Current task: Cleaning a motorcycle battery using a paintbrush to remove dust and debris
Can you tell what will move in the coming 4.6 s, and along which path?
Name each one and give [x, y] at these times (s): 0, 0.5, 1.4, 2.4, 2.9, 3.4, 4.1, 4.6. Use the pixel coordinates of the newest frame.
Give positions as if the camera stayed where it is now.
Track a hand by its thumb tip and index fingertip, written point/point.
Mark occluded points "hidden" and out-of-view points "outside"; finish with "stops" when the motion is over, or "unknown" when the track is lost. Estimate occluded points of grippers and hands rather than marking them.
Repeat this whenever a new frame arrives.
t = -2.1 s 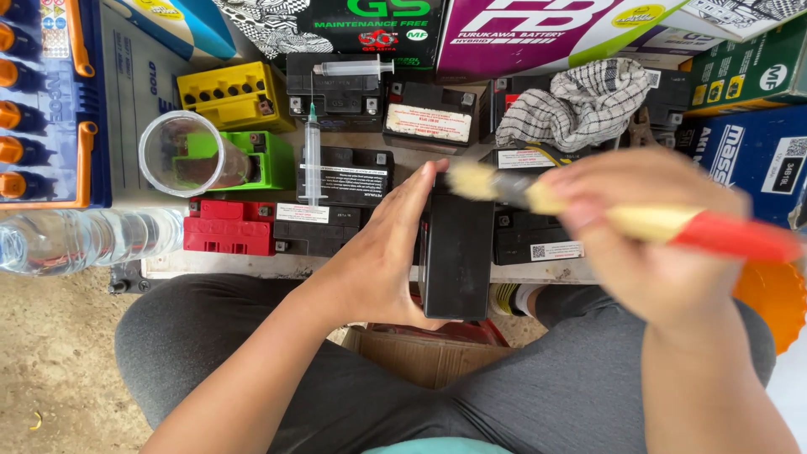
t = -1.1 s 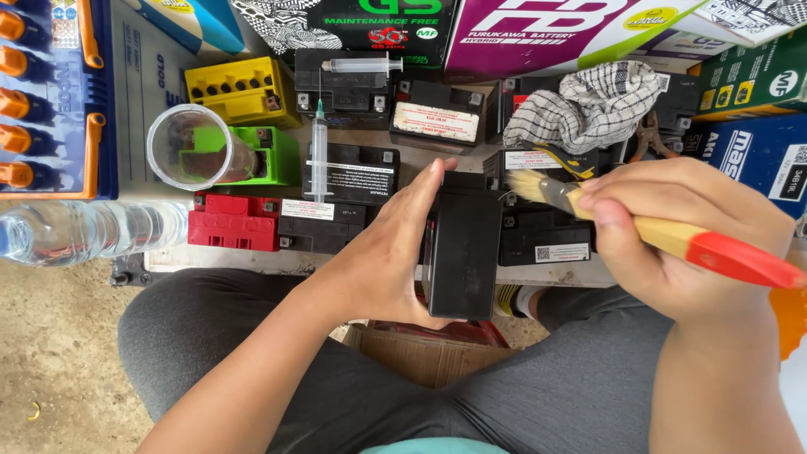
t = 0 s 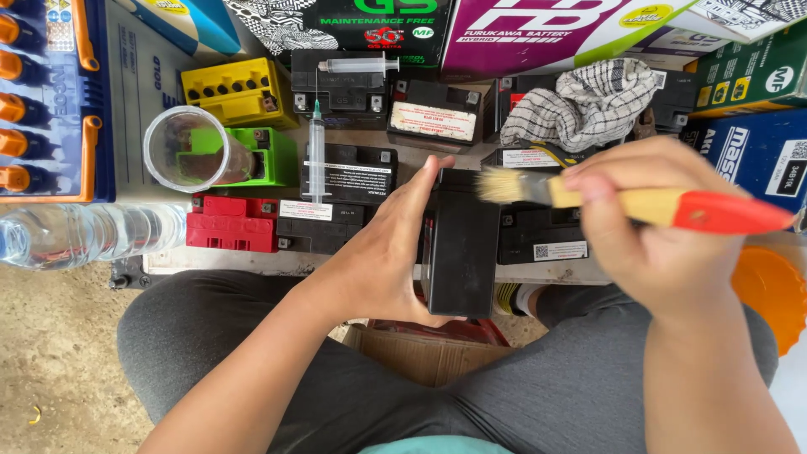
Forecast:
wooden paintbrush with red-tipped handle: [634, 202] [615, 155] [657, 143] [570, 205] [549, 230] [665, 135] [533, 167] [511, 168]
black motorcycle battery with red and white warning label: [462, 243] [462, 246] [460, 243] [462, 243] [464, 244] [463, 245] [477, 251] [466, 247]
left hand: [462, 323]/[430, 161] [462, 323]/[432, 163] [451, 324]/[421, 159] [440, 324]/[428, 166] [442, 322]/[428, 164] [449, 329]/[427, 157] [465, 320]/[471, 176] [465, 311]/[487, 182]
right hand: [589, 171]/[576, 182] [600, 133]/[568, 150] [666, 117]/[627, 130] [539, 207]/[524, 219] [530, 234]/[515, 244] [659, 117]/[638, 99] [511, 171]/[489, 154] [490, 176]/[469, 158]

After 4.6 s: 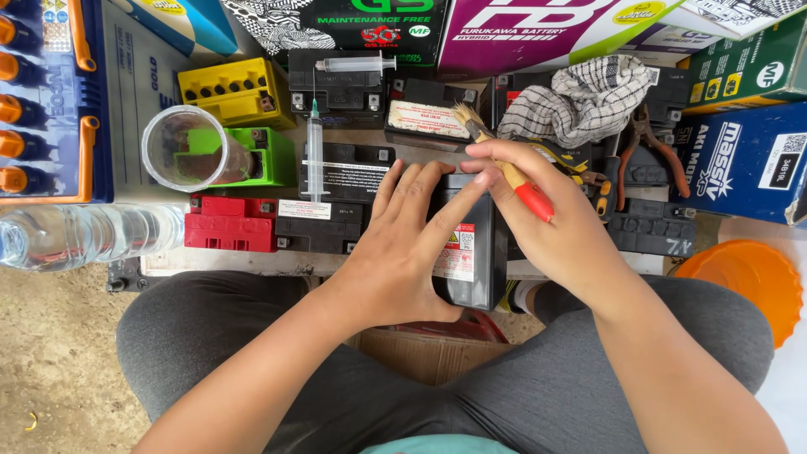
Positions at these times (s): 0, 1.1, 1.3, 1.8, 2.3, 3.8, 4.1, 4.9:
wooden paintbrush with red-tipped handle: [507, 164] [613, 141] [570, 156] [571, 162] [553, 163] [571, 178] [605, 158] [524, 210]
black motorcycle battery with red and white warning label: [464, 243] [452, 237] [452, 236] [443, 234] stops
left hand: [464, 307]/[483, 178] [473, 315]/[498, 184] [489, 315]/[479, 191] [426, 243]/[401, 151] [419, 247]/[404, 149] [417, 247]/[422, 171] stops
right hand: [486, 172]/[465, 154] [597, 124]/[562, 126] [549, 149]/[523, 152] [562, 162]/[533, 170] [536, 150]/[513, 167] [550, 172]/[527, 175] [583, 151]/[557, 149] [504, 208]/[482, 212]

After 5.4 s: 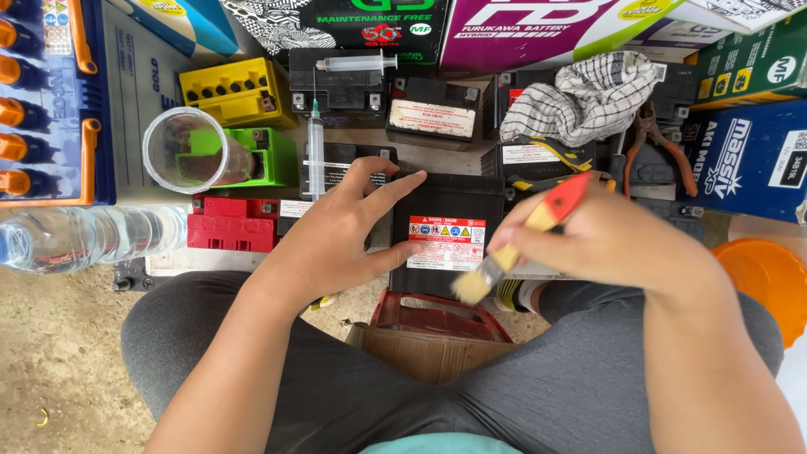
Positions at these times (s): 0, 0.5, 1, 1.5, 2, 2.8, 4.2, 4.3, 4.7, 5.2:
wooden paintbrush with red-tipped handle: [523, 237] [528, 235] [516, 255] [508, 274] [498, 262] [526, 243] [571, 186] [530, 226] [560, 187] [559, 170]
right hand: [500, 240]/[493, 254] [514, 235]/[504, 250] [501, 255]/[500, 281] [491, 277]/[491, 296] [476, 267]/[477, 280] [501, 246]/[506, 268] [542, 182]/[524, 194] [493, 238]/[491, 251] [521, 185]/[523, 179] [528, 166]/[530, 165]

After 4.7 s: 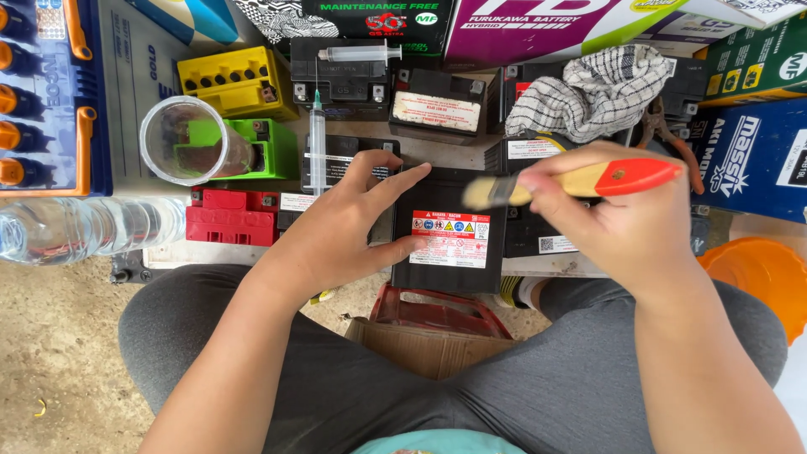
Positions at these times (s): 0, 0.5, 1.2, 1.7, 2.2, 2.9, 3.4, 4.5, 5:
wooden paintbrush with red-tipped handle: [570, 184] [569, 167] [555, 182] [566, 172] [564, 165] [504, 212] [504, 203] [456, 255] [462, 232]
left hand: [421, 242]/[428, 166] [420, 245]/[429, 166] [420, 243]/[425, 157] [420, 244]/[424, 151] [422, 244]/[424, 150] [421, 241]/[424, 153] [401, 213]/[420, 149] [373, 195]/[417, 139] [368, 201]/[415, 140]
right hand: [530, 181]/[532, 175] [537, 163]/[538, 161] [527, 177]/[513, 188] [541, 166]/[527, 176] [536, 157]/[525, 167] [474, 214]/[471, 229] [479, 207]/[471, 219] [437, 269]/[436, 276] [444, 236]/[436, 244]

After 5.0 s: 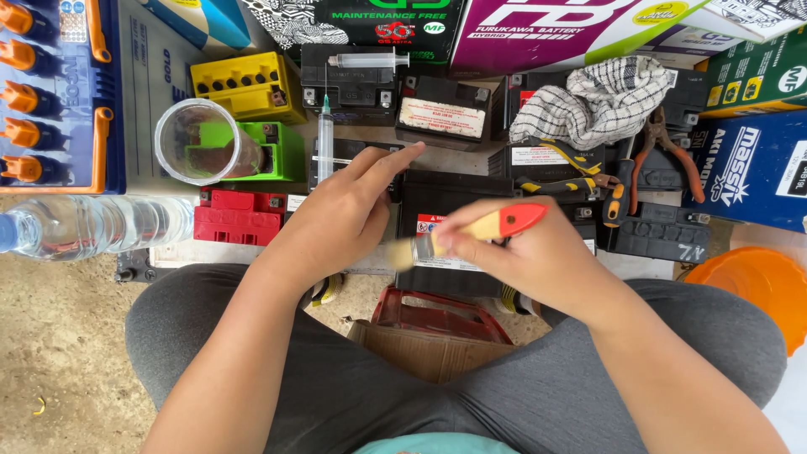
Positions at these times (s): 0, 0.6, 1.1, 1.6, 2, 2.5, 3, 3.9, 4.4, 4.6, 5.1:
wooden paintbrush with red-tipped handle: [464, 235] [541, 186] [519, 179] [636, 146] [541, 164] [639, 140] [607, 156] [630, 148] [564, 170] [614, 157] [633, 148]
left hand: [372, 203]/[420, 144] [401, 204]/[423, 146] [407, 210]/[423, 147] [406, 208]/[432, 169] [403, 209]/[433, 179] stops
right hand: [446, 238]/[438, 246] [515, 183]/[502, 191] [500, 177]/[486, 168] [618, 131]/[586, 152] [520, 161]/[505, 159] [614, 124]/[588, 134] [592, 150]/[568, 161] [609, 143]/[590, 156] [542, 164]/[523, 174] [602, 152]/[575, 162] [603, 126]/[580, 143]

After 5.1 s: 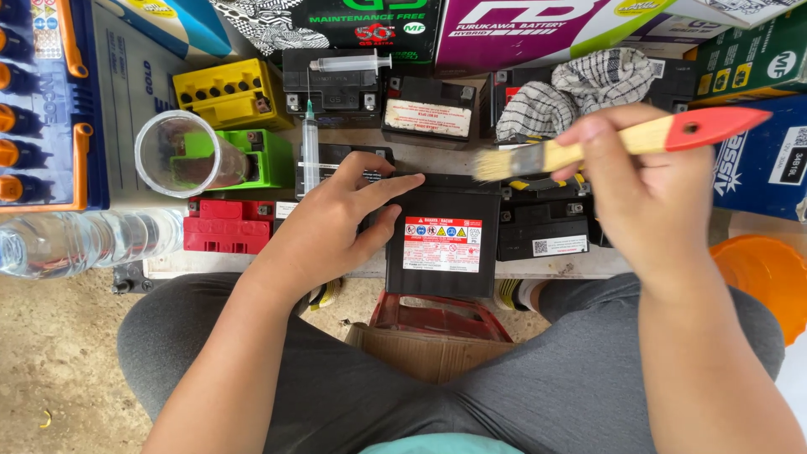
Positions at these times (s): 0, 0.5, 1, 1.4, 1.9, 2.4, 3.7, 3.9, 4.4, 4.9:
wooden paintbrush with red-tipped handle: [620, 143] [578, 152] [524, 168] [615, 133] [615, 138] [590, 149] [575, 187] [599, 133] [579, 154] [564, 189]
black motorcycle battery with red and white warning label: [443, 235] [442, 235] [442, 234] [441, 235] [442, 237] [446, 238] [463, 237] [451, 238] [443, 240] [462, 244]
left hand: [391, 213]/[421, 179] [392, 213]/[421, 178] [396, 212]/[422, 178] [391, 211]/[421, 178] [446, 237]/[444, 170] [481, 318]/[501, 188] [477, 314]/[472, 174] [457, 318]/[445, 179] [447, 322]/[445, 181] [462, 324]/[471, 194]
right hand: [589, 121]/[567, 139] [562, 140]/[542, 157] [502, 163]/[491, 169] [589, 115]/[567, 127] [594, 129]/[578, 142] [568, 144]/[556, 176] [550, 183]/[532, 207] [579, 115]/[554, 134] [555, 146]/[537, 163] [542, 179]/[525, 205]

